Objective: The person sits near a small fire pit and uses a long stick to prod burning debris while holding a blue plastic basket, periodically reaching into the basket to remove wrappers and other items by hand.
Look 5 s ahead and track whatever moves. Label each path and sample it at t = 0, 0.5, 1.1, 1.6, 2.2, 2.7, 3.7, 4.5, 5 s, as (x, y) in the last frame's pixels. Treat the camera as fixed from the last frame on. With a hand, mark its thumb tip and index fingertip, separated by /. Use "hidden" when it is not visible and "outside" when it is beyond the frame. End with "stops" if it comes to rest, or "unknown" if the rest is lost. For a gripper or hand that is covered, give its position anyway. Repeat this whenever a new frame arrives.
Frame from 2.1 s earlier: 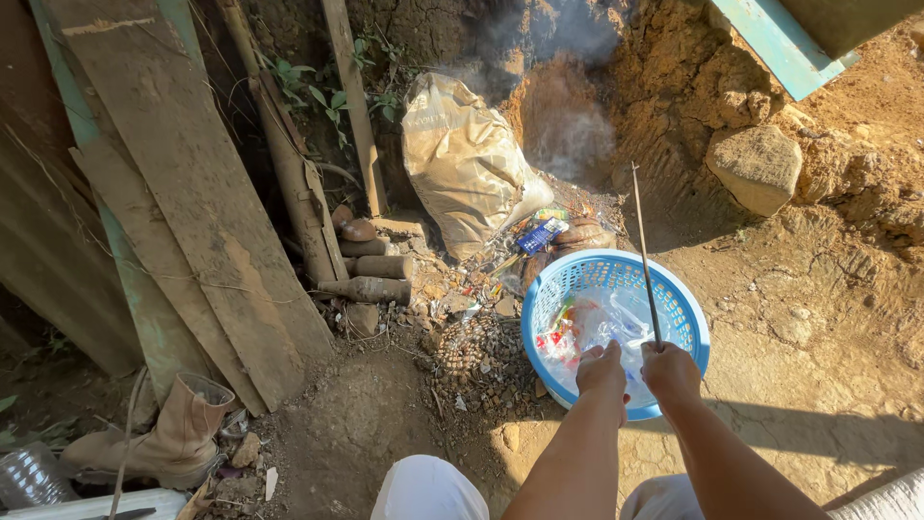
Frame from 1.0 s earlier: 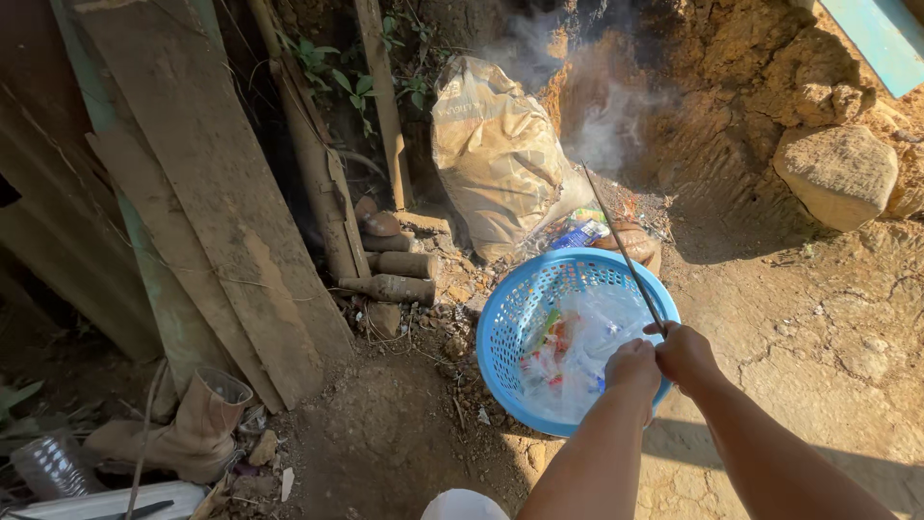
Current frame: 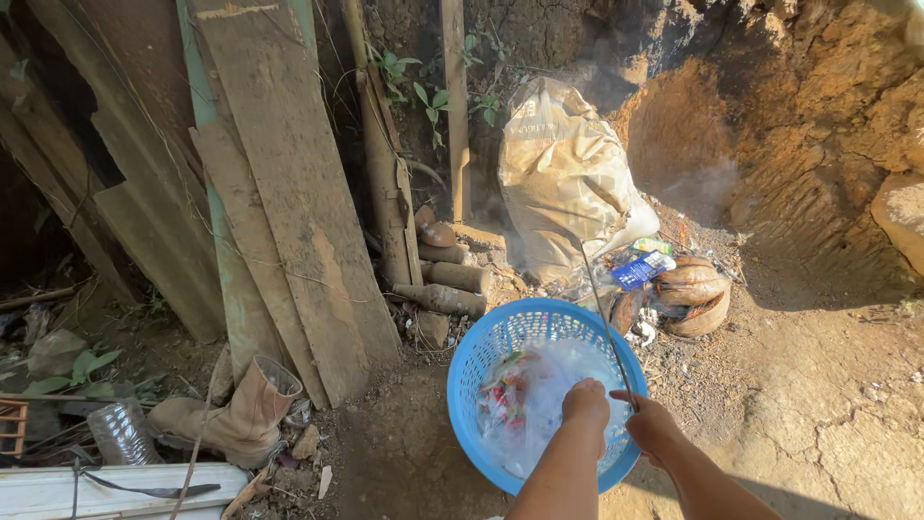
long thin stick: (606, 325) (601, 314) (608, 288) (663, 251) (734, 203) (784, 232) (778, 261) (894, 259) (850, 271)
blue plastic basket with wrappers: (547, 396) (553, 407) (552, 400) (572, 439) stops
left hand: (597, 383)/(595, 380) (586, 391)/(582, 386) (606, 385)/(601, 381) (675, 329)/(686, 335) (736, 319)/(756, 329) (831, 373)/(798, 335) (809, 381)/(807, 348) (873, 427)/(862, 388) (839, 419)/(836, 381)
right hand: (633, 426)/(613, 394) (640, 410)/(620, 377) (631, 382)/(630, 358) (676, 336)/(656, 318) (758, 348)/(738, 299) (813, 382)/(791, 325) (820, 407)/(791, 348) outside/(857, 407) (860, 409)/(805, 428)

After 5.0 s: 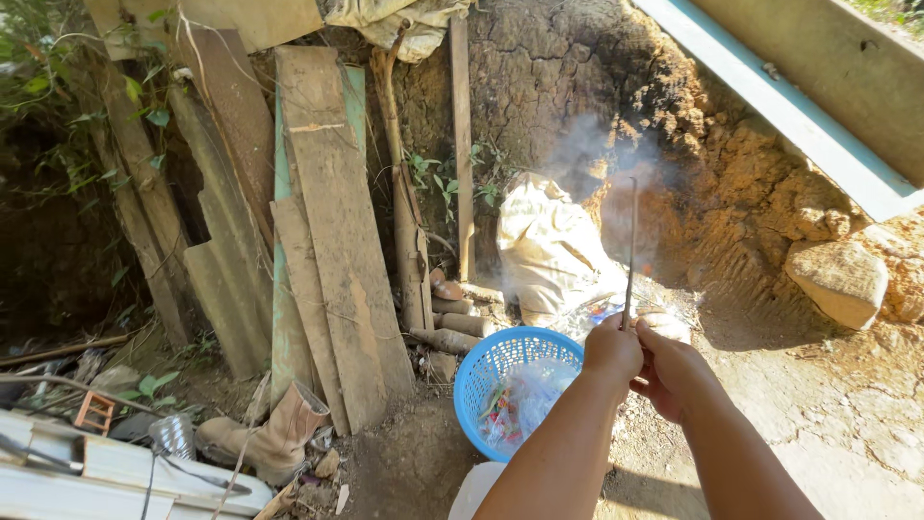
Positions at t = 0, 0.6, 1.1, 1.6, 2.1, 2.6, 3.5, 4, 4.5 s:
long thin stick: (631, 260) (612, 260) (554, 251) (496, 241) (494, 290) (574, 256) (549, 286) (547, 300) (545, 310)
left hand: (632, 328)/(638, 317) (612, 337)/(621, 330) (552, 311)/(553, 294) (491, 305)/(499, 304) (509, 320)/(521, 326) (569, 312)/(577, 314) (556, 329)/(555, 331) (560, 347)/(555, 340) (553, 352)/(564, 358)
right hand: (641, 323)/(625, 340) (609, 320)/(596, 334) (551, 308)/(543, 313) (496, 309)/(485, 320) (503, 332)/(499, 345) (573, 323)/(563, 318) (549, 340)/(545, 329) (549, 353)/(541, 340) (556, 360)/(551, 351)

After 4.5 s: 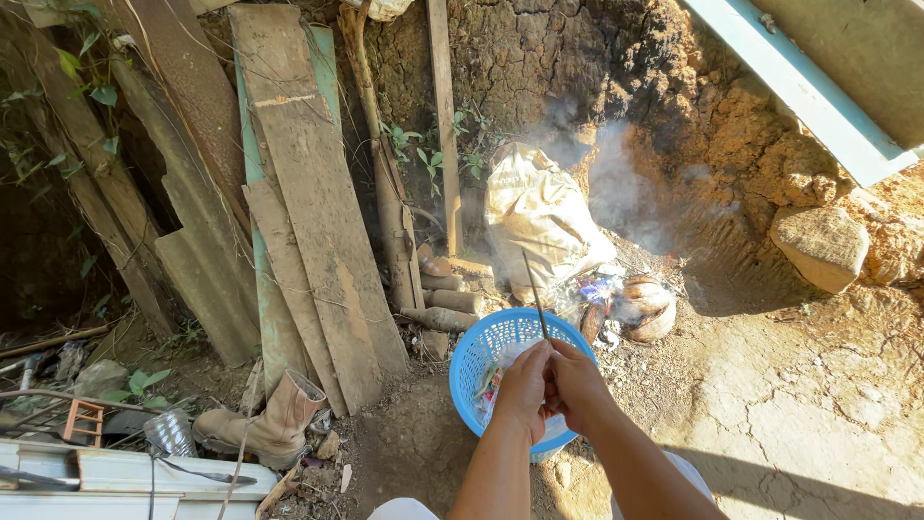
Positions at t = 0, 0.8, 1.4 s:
long thin stick: (536, 299) (547, 332) (540, 328)
left hand: (546, 345)/(557, 349) (527, 361)/(532, 354) (564, 354)/(573, 360)
right hand: (549, 352)/(543, 340) (567, 358)/(564, 350) (564, 363)/(558, 354)

